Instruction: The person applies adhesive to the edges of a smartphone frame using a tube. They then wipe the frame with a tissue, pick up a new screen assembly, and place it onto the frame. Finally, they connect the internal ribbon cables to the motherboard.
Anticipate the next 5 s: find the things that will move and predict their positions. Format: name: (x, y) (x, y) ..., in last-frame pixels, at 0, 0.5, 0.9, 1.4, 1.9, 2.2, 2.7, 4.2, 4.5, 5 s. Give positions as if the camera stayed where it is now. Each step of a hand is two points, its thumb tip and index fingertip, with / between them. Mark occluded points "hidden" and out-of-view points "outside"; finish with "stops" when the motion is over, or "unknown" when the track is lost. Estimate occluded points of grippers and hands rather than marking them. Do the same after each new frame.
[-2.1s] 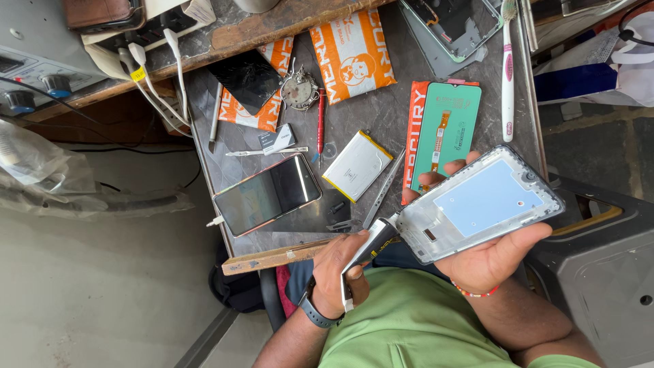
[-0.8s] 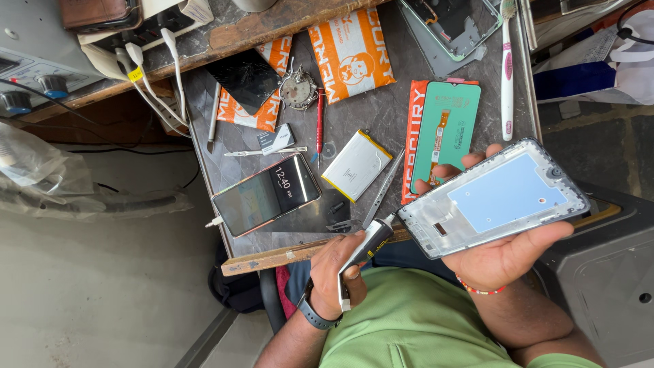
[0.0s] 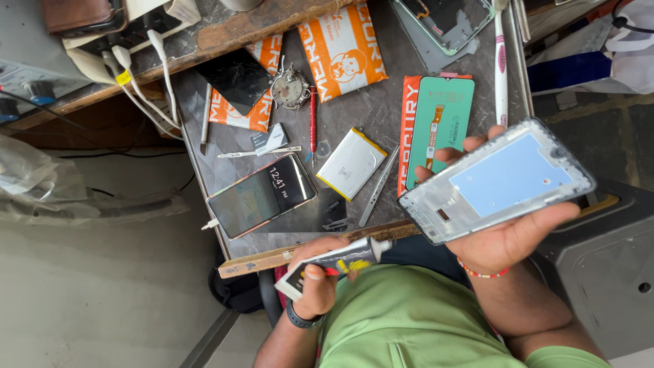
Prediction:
black and white adhesive tube: (332, 264) (357, 251) (356, 250) (356, 251) (356, 250) (356, 250) (362, 256) (367, 261) stops
left hand: (313, 269)/(346, 246) (355, 263)/(360, 231) (350, 264)/(356, 233) (350, 265)/(358, 234) (352, 263)/(357, 231) (351, 264)/(358, 233) (356, 267)/(365, 241) (363, 273)/(371, 244) (363, 274)/(371, 245) (367, 277)/(373, 248)
right hand: (582, 210)/(495, 147) (569, 193)/(485, 148) (573, 195)/(487, 150) (578, 195)/(488, 148) (577, 196)/(487, 149) stops

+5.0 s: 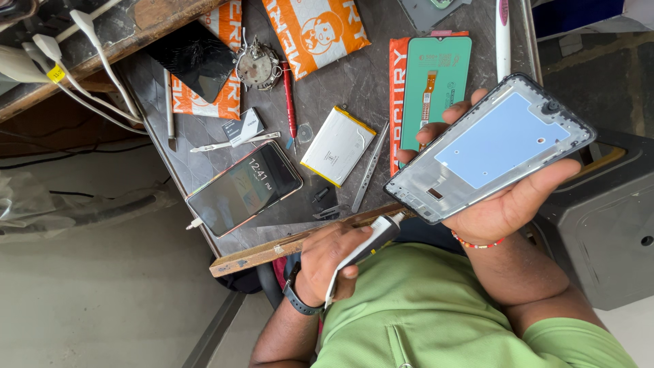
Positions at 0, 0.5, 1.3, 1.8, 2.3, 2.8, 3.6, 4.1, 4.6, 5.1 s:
smartphone frame with light blue panel: (489, 149) (486, 150) (484, 150) (481, 151) (479, 150) (477, 152) (474, 155) (468, 158) (461, 163) (466, 159)
black and white adhesive tube: (361, 249) (363, 250) (367, 254) (366, 253) (371, 256) stops
left hand: (359, 264)/(365, 232) (364, 265)/(368, 232) (369, 267)/(373, 234) (367, 267)/(371, 235) (371, 270)/(379, 238) (369, 269)/(376, 238) (370, 274)/(380, 243) (371, 272)/(379, 239) (368, 271)/(379, 240) (367, 267)/(376, 240)
right hand: (583, 165)/(481, 118) (579, 165)/(479, 114) (578, 168)/(474, 115) (576, 169)/(473, 115) (579, 164)/(468, 116) (578, 166)/(468, 118) (563, 174)/(463, 118) (557, 176)/(453, 115) (546, 179)/(441, 128) (555, 177)/(452, 120)

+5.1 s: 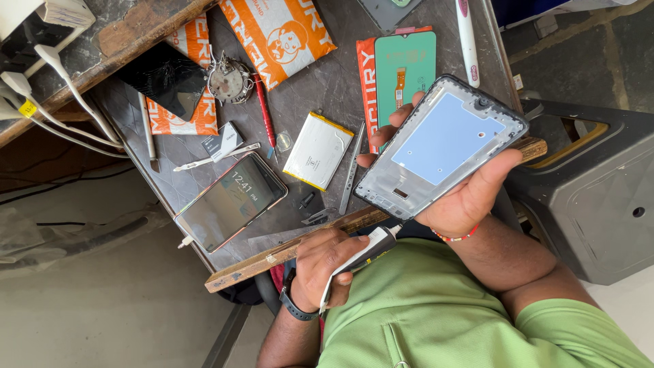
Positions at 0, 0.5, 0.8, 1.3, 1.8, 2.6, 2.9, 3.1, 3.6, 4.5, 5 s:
smartphone frame with light blue panel: (440, 147) (434, 153) (431, 155) (428, 157) (422, 159) (418, 163) (415, 166) (413, 167) (411, 171) (408, 175) (408, 178)
right hand: (527, 156)/(422, 111) (516, 159)/(411, 117) (515, 160)/(407, 113) (507, 164)/(404, 115) (500, 167)/(401, 122) (496, 169)/(393, 124) (491, 175)/(389, 126) (490, 176)/(389, 132) (485, 177)/(382, 128) (478, 179)/(386, 134) (478, 184)/(383, 136)

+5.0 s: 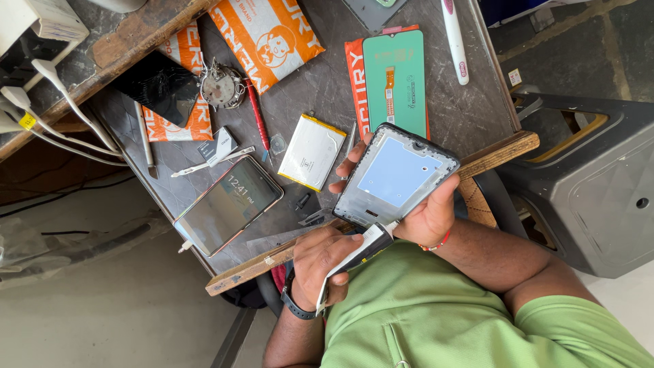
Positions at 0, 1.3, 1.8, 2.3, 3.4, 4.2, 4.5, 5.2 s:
black and white adhesive tube: (354, 258) (354, 260) (357, 260) (361, 259) (367, 257) (373, 257) (375, 257) (378, 256)
left hand: (348, 272)/(357, 236) (349, 275)/(358, 238) (351, 275)/(359, 237) (354, 274)/(361, 237) (362, 275)/(367, 235) (369, 273)/(373, 232) stops

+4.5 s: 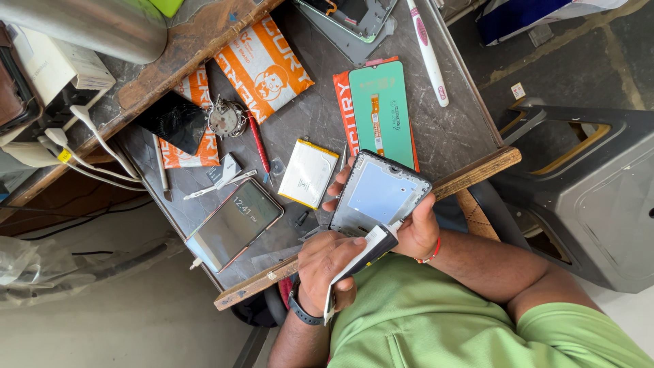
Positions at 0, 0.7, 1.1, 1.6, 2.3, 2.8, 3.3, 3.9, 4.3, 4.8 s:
black and white adhesive tube: (359, 262) (361, 260) (361, 259) (361, 259) (362, 258) (364, 257) (367, 255) (370, 256) (371, 254) (374, 251)
left hand: (352, 277)/(360, 241) (354, 277)/(360, 239) (355, 276)/(361, 237) (356, 276)/(361, 238) (355, 275)/(362, 236) (358, 274)/(365, 235) (361, 274)/(367, 233) (363, 275)/(369, 234) (366, 274)/(371, 232) (369, 270)/(372, 229)

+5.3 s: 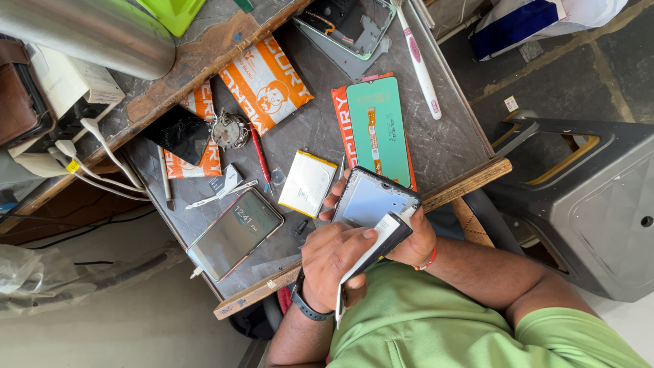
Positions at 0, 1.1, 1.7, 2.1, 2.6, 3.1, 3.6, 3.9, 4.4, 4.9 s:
black and white adhesive tube: (370, 254) (364, 257) (324, 270) (361, 256) (363, 255) (356, 251) (353, 250) (356, 250) (361, 253) (358, 256)
left hand: (366, 271)/(369, 232) (353, 280)/(362, 239) (307, 292)/(326, 246) (370, 270)/(362, 227) (373, 268)/(364, 226) (364, 263)/(356, 222) (360, 260)/(352, 221) (361, 263)/(355, 222) (368, 265)/(362, 225) (360, 268)/(357, 229)
right hand: (427, 209)/(347, 174) (426, 206)/(347, 172) (427, 195)/(348, 166) (427, 200)/(346, 168) stops

